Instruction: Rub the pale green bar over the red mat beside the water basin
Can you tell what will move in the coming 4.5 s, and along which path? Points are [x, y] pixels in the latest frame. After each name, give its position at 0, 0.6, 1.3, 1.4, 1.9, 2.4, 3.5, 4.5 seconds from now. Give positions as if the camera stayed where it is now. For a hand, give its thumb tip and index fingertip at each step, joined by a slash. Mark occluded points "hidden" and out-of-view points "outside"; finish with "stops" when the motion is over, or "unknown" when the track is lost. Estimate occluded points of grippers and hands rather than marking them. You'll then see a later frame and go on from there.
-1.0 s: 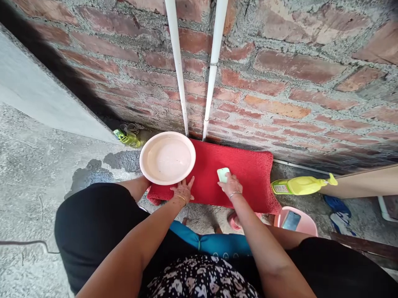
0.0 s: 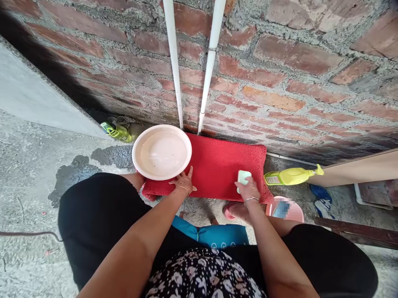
pale green bar: [244, 179] [246, 182] [262, 183] [253, 175] [214, 158] [213, 155] [197, 147] [203, 142]
right hand: [230, 182]/[238, 178] [236, 184]/[245, 181] [251, 180]/[260, 181] [243, 176]/[252, 175] [211, 165]/[217, 159] [208, 161]/[214, 156] [194, 152]/[199, 148] [200, 148]/[204, 142]

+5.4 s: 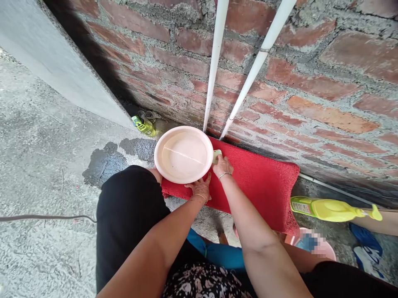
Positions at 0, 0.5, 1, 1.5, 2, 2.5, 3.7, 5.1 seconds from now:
pale green bar: [217, 156] [280, 184] [228, 165] [268, 181] [247, 174] [245, 176] [264, 190] [213, 190]
left hand: [211, 200]/[210, 173] [211, 199]/[210, 172] [210, 199]/[210, 172] [210, 198]/[210, 172] [210, 198]/[210, 172] [211, 198]/[210, 172] [207, 200]/[207, 174] [197, 188]/[203, 178]
right hand: [210, 162]/[217, 159] [269, 184]/[280, 184] [223, 171]/[229, 167] [258, 183]/[267, 182] [240, 177]/[248, 175] [239, 182]/[247, 179] [255, 194]/[263, 192] [205, 199]/[213, 194]

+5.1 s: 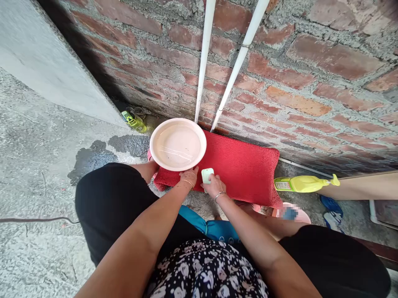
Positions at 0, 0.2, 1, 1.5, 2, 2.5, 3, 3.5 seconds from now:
pale green bar: [208, 176] [207, 177] [203, 168] [230, 167] [223, 159] [217, 148] [250, 159] [208, 136]
left hand: [193, 176]/[198, 167] [193, 175]/[197, 168] [189, 177]/[189, 175] [192, 185]/[189, 173] [194, 184]/[191, 173] [200, 180]/[194, 166] stops
right hand: [202, 184]/[208, 180] [204, 186]/[210, 180] [198, 175]/[205, 170] [222, 168]/[229, 171] [216, 163]/[224, 161] [213, 152]/[219, 151] [242, 161]/[250, 162] [205, 141]/[210, 139]

